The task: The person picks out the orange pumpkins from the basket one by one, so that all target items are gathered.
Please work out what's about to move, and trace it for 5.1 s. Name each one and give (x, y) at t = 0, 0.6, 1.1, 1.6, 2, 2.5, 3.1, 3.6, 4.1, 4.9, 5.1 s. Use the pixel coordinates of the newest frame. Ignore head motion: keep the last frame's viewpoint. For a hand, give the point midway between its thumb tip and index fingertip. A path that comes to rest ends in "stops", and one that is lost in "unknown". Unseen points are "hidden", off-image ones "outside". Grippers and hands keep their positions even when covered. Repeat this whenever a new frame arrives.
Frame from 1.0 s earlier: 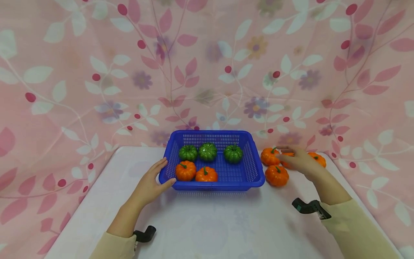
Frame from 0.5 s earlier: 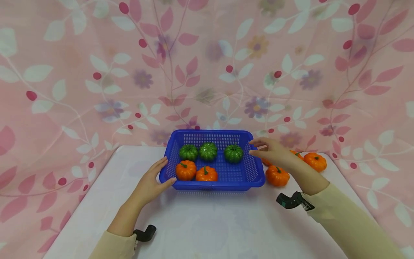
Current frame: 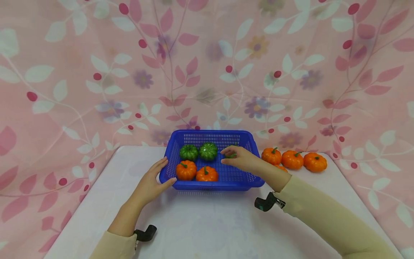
small orange pumpkin: (207, 175) (207, 175) (207, 175) (206, 175) (206, 175) (215, 167) (252, 155) (286, 161) (303, 171) (301, 179) (301, 179)
right hand: (220, 158) (206, 167) (203, 169) (202, 172) (202, 172) (212, 160) (252, 147) (287, 154) (307, 165) (306, 173) (306, 173)

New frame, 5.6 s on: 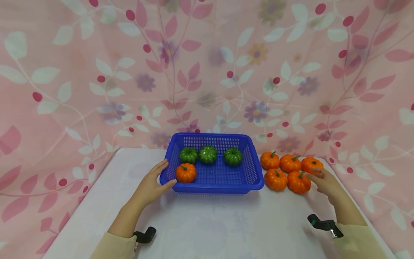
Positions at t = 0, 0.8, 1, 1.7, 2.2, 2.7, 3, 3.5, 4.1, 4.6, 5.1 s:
small orange pumpkin: (186, 173) (186, 173) (186, 173) (186, 173) (186, 173) (186, 173) (186, 173) (186, 174) (194, 167) (222, 159) (261, 160)
right hand: (309, 172) (281, 147) (266, 142) (203, 152) (187, 162) (184, 166) (182, 167) (182, 170) (191, 160) (221, 152) (263, 152)

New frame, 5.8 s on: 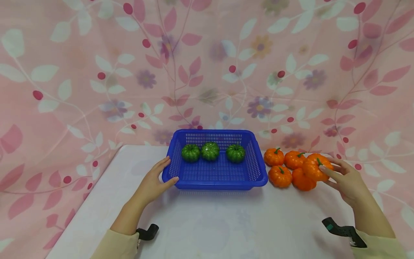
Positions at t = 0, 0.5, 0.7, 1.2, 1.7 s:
small orange pumpkin: (317, 168) (327, 173) (331, 175) (330, 180) (329, 182)
right hand: (321, 163) (335, 167) (340, 169) (338, 176) (339, 178)

